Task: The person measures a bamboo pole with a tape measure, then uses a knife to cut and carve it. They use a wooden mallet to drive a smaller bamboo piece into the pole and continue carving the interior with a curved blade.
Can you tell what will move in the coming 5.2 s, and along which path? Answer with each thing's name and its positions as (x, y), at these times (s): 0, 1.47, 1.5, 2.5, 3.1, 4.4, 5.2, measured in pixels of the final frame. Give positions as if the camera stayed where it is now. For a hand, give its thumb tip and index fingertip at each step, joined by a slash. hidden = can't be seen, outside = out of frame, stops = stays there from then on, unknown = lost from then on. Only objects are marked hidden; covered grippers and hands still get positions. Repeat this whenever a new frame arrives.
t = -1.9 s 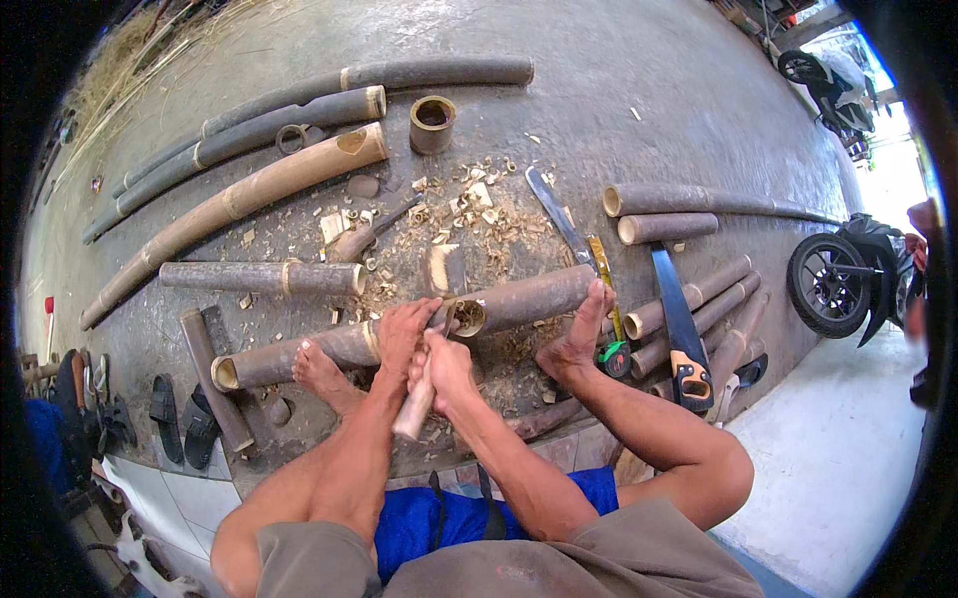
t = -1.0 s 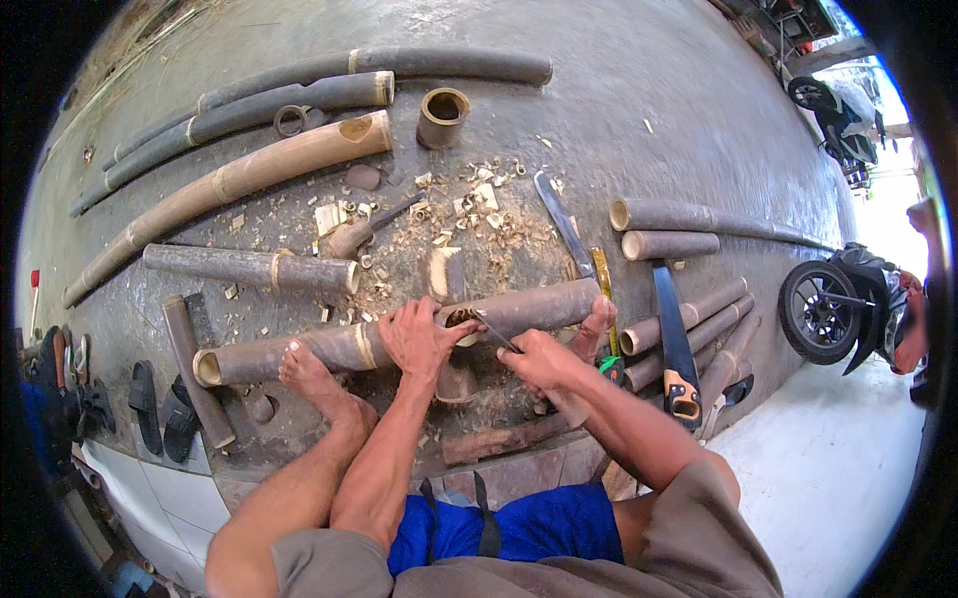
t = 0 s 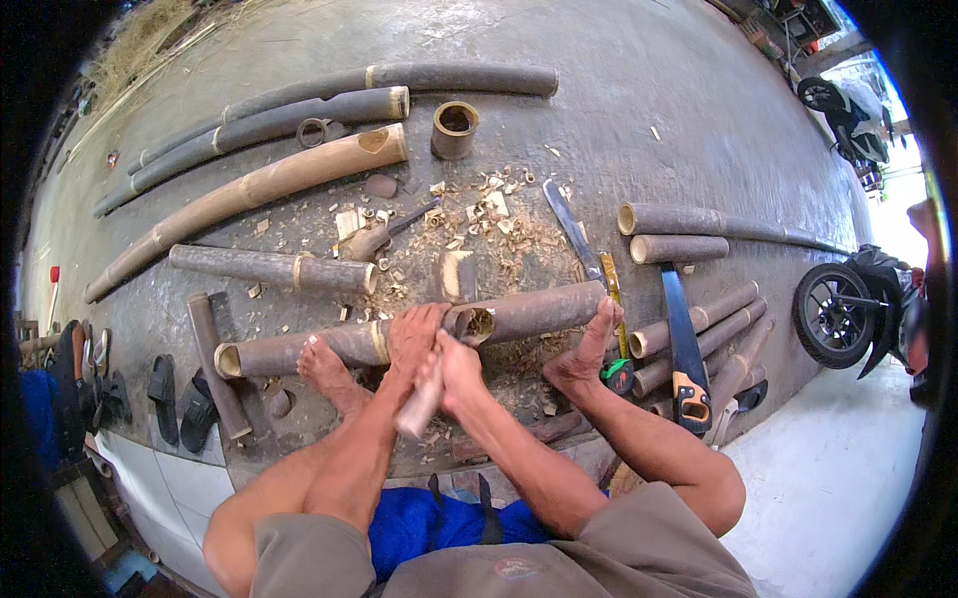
curved knife with wooden handle: (434, 377) (428, 265) (424, 269) (534, 273) (499, 258) (436, 281) (545, 291)
left hand: (451, 332)/(444, 305) (402, 265)/(458, 279) (397, 271)/(454, 279) (529, 263)/(526, 303) (481, 250)/(484, 288) (431, 294)/(450, 299) (533, 283)/(530, 319)
right hand: (439, 330)/(438, 347) (389, 252)/(399, 257) (383, 262)/(393, 265) (526, 233)/(529, 249) (485, 222)/(488, 237) (392, 266)/(404, 272) (546, 254)/(543, 272)

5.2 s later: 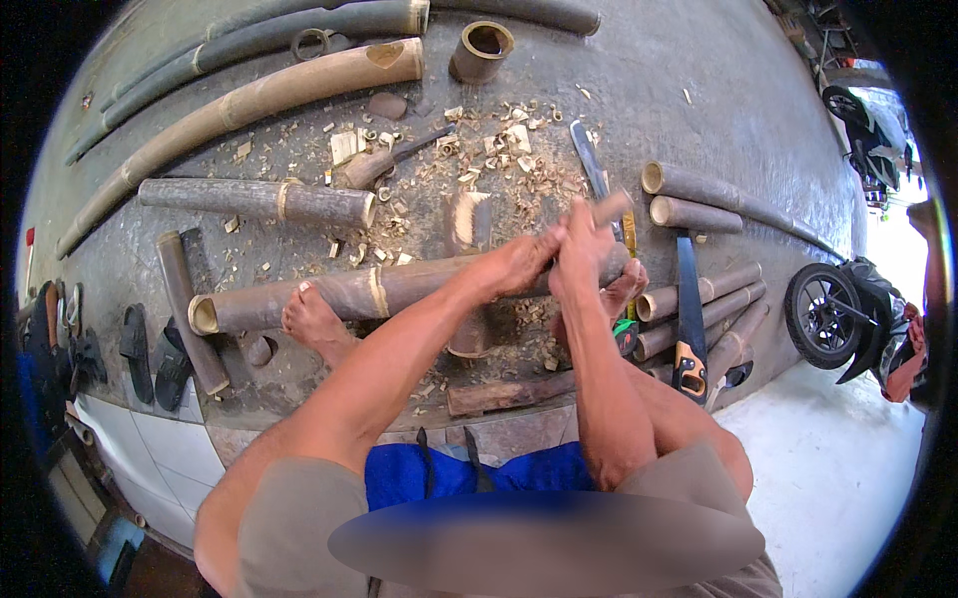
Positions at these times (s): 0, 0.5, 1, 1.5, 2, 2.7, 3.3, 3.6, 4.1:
curved knife with wooden handle: (569, 242) (485, 203) (471, 208) (572, 259) (577, 280) (493, 356) (552, 324) (561, 271) (484, 347)
left hand: (559, 233)/(545, 269) (479, 198)/(476, 244) (450, 210)/(486, 234) (563, 253)/(514, 284) (608, 267)/(552, 254) (495, 298)/(451, 251) (506, 277)/(454, 255) (500, 269)/(456, 251) (476, 307)/(461, 244)
right hand: (575, 202)/(570, 221) (461, 157)/(466, 167) (424, 171)/(439, 182) (586, 223)/(578, 240) (556, 303)/(578, 276) (489, 333)/(481, 344) (532, 307)/(535, 332) (537, 279)/(554, 284) (464, 344)/(475, 350)

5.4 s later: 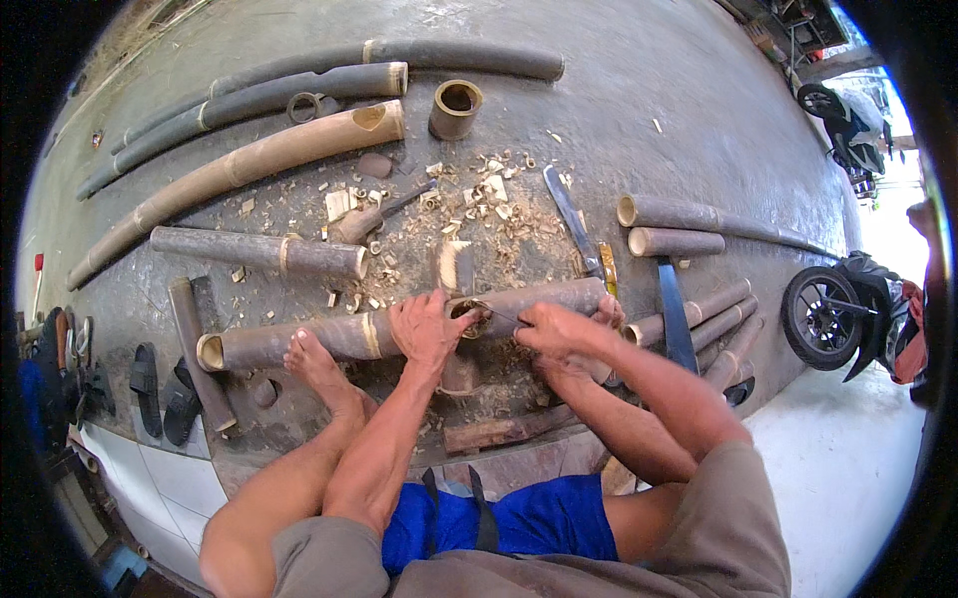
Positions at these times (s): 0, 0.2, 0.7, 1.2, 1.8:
curved knife with wooden handle: (542, 332) (531, 303) (473, 381) (439, 352) (525, 402)
left hand: (479, 314)/(442, 305) (481, 320)/(441, 298) (453, 349)/(425, 305) (439, 319)/(426, 301) (313, 242)/(317, 249)
right hand: (517, 331)/(525, 328) (517, 321)/(528, 321) (455, 362)/(459, 380) (454, 306)/(441, 323) (505, 392)/(523, 395)

